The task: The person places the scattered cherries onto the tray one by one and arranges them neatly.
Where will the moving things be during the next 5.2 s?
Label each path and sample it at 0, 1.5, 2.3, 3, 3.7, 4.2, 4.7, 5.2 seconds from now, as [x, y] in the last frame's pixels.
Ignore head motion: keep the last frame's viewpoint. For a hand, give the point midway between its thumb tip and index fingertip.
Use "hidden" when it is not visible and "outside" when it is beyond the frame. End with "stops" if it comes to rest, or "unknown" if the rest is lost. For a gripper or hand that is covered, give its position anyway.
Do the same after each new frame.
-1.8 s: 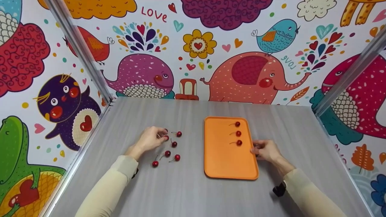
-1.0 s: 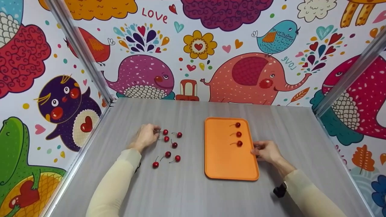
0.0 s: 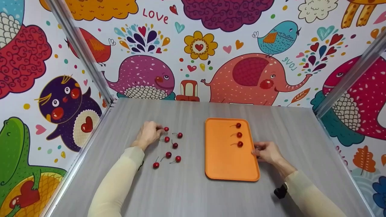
red cherry with stem: [166, 129] [208, 137] [225, 146] [237, 153] [241, 156] stops
left hand: [163, 133] [204, 139] [222, 148] [232, 155] [235, 158] [236, 159] [234, 157] [227, 153]

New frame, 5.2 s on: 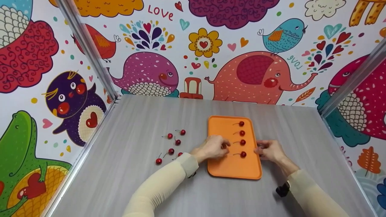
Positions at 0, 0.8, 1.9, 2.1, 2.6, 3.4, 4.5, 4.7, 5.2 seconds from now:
red cherry with stem: [169, 136] [169, 136] [169, 136] [170, 136] [172, 134] [187, 134] [221, 148] [230, 153] [245, 164]
left hand: [229, 151] [203, 140] [166, 138] [165, 139] [168, 137] [183, 137] [216, 149] [225, 153] [239, 166]

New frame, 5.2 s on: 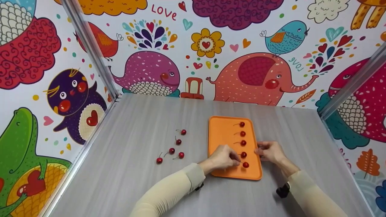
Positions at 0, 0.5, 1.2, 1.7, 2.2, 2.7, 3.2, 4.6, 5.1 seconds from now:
red cherry with stem: [183, 132] [183, 132] [183, 132] [183, 132] [183, 132] [183, 132] [183, 132] [189, 127] [196, 122]
left hand: [239, 166] [240, 172] [239, 172] [235, 163] [210, 144] [189, 134] [173, 132] [184, 130] [191, 125]

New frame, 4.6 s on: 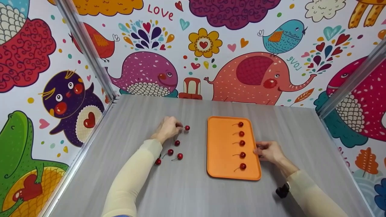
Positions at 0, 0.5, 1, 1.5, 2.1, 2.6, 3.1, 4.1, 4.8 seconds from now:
red cherry with stem: [187, 128] [195, 123] [206, 122] [216, 122] [220, 122] stops
left hand: [182, 131] [190, 126] [201, 125] [210, 126] [216, 126] [215, 126] [216, 126] [206, 123] [187, 130]

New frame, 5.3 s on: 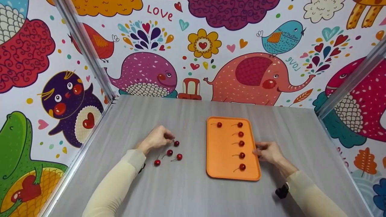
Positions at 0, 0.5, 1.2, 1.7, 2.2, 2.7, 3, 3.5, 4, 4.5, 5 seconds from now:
dark red cherry with stem: [177, 143] [178, 143] [178, 140] [185, 137] [198, 132] [211, 131] [217, 131] [220, 132] [222, 135] stops
left hand: [173, 143] [175, 145] [176, 143] [183, 140] [195, 137] [208, 136] [214, 136] [216, 136] [219, 138] stops

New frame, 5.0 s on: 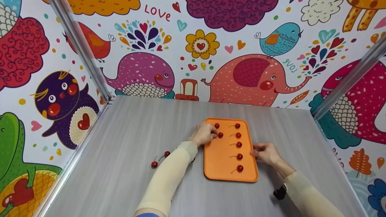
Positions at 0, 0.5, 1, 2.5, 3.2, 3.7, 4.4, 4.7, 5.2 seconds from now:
red cherry with stem: [177, 158] [177, 158] [177, 158] [177, 158] [177, 158] [177, 158] [181, 158] [185, 155] [199, 149]
left hand: [218, 138] [216, 137] [213, 133] [184, 142] [174, 157] [172, 164] [176, 162] [180, 159] [194, 151]

